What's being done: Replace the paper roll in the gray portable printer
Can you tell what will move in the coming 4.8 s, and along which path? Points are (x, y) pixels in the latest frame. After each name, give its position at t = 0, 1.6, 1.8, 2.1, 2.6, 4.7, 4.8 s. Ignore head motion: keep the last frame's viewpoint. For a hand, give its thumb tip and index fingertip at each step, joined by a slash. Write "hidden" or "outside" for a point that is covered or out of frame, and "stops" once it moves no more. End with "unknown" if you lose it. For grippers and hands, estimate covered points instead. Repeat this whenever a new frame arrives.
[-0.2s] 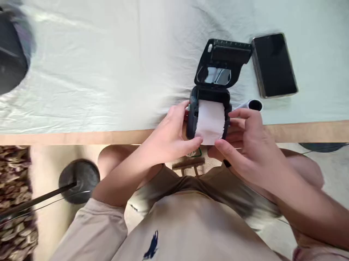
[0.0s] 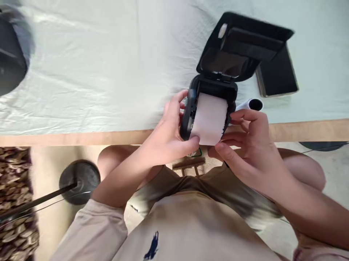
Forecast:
gray portable printer: (212, 102) (210, 110) (209, 110) (206, 104) (202, 94) (200, 89) (199, 90)
white paper roll with narrow core: (210, 115) (205, 137) (204, 138) (204, 126) (203, 107) (321, 65) (321, 65)
right hand: (207, 144)/(224, 121) (215, 119)/(223, 70) (216, 120)/(216, 68) unknown

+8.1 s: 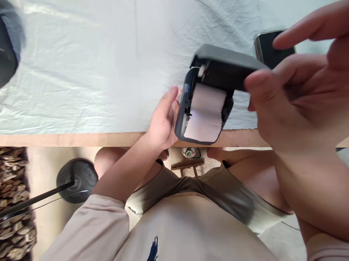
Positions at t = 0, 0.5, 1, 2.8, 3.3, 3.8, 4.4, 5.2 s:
gray portable printer: (206, 98) (204, 98) (203, 95) (204, 95) (204, 97) (203, 93) (198, 107) (200, 105)
white paper roll with narrow core: (333, 68) (333, 68) hidden hidden (217, 97) (204, 109) (193, 131) (195, 127)
thin white paper roll with wide black core: (206, 110) (212, 113) (289, 62) (247, 86) stops
left hand: (178, 84)/(198, 92) (200, 99)/(204, 94) (185, 88)/(194, 91) (187, 88)/(195, 92) (198, 94)/(198, 92) (204, 110)/(194, 91) unknown

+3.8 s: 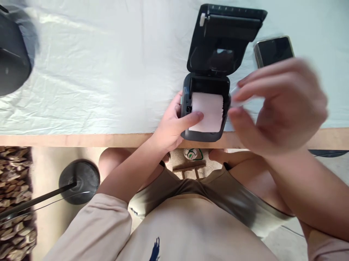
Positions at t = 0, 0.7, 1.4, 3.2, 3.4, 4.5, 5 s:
gray portable printer: (206, 96) (201, 109) (203, 108) (212, 101) (211, 100) (211, 99) (215, 109)
white paper roll with narrow core: (207, 111) (201, 129) (203, 125) outside stops
thin white paper roll with wide black core: (248, 90) (248, 90) (248, 90) (248, 90) (244, 89) (218, 113) (218, 128)
right hand: (223, 113)/(229, 103) (201, 119)/(209, 76) (208, 117)/(215, 80) unknown

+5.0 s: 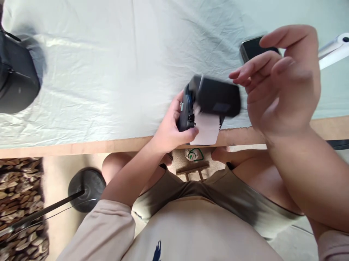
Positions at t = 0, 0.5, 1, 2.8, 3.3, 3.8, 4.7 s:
gray portable printer: (204, 109) (197, 111) (199, 110) (190, 99) (192, 100) (195, 99) (195, 99)
white paper roll with narrow core: (334, 51) (334, 51) (334, 51) (334, 51) (323, 53) (270, 67) (197, 103)
thin white paper roll with wide black core: (206, 127) (195, 136) (197, 133) (237, 81) (243, 78) stops
left hand: (203, 127)/(193, 94) (172, 89)/(193, 97) unknown
right hand: (200, 96)/(206, 76) (194, 122)/(195, 88) (203, 124)/(206, 77) (226, 95)/(235, 72) (296, 56)/(325, 44) (221, 100)/(224, 82) (197, 105)/(202, 114)

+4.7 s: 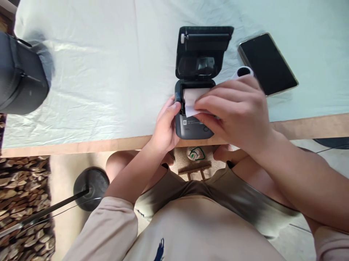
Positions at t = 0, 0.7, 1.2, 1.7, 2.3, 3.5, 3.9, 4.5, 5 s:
gray portable printer: (195, 98) (198, 101) (202, 110) (198, 115) (199, 106) stops
white paper roll with narrow core: (195, 100) (199, 114) (199, 137) (197, 139) (201, 116) hidden (330, 53) stops
thin white paper roll with wide black core: (243, 73) (243, 73) (243, 73) (243, 73) (243, 73) (243, 73) (243, 73) (275, 58) (265, 63)
left hand: (182, 97)/(185, 101) (204, 119)/(180, 85) (204, 135)/(168, 79) unknown
right hand: (197, 103)/(202, 112) (211, 92)/(209, 81) (197, 114)/(197, 75) (198, 117)/(196, 86) (225, 90)/(222, 84) unknown

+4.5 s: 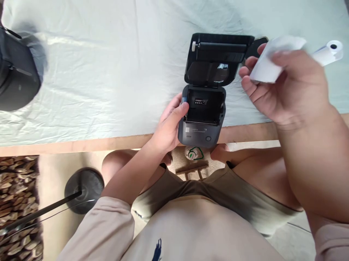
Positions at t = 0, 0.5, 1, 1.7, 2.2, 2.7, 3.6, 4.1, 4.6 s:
gray portable printer: (202, 107) (203, 106) (203, 109) (203, 113) (203, 106) (210, 107) (205, 117) (207, 107) (207, 104)
thin white paper roll with wide black core: (274, 60) (266, 64) (261, 70) hidden (209, 116) (216, 125) (214, 138) (213, 119) (219, 116)
right hand: (256, 69)/(252, 53) (254, 67)/(243, 54) unknown

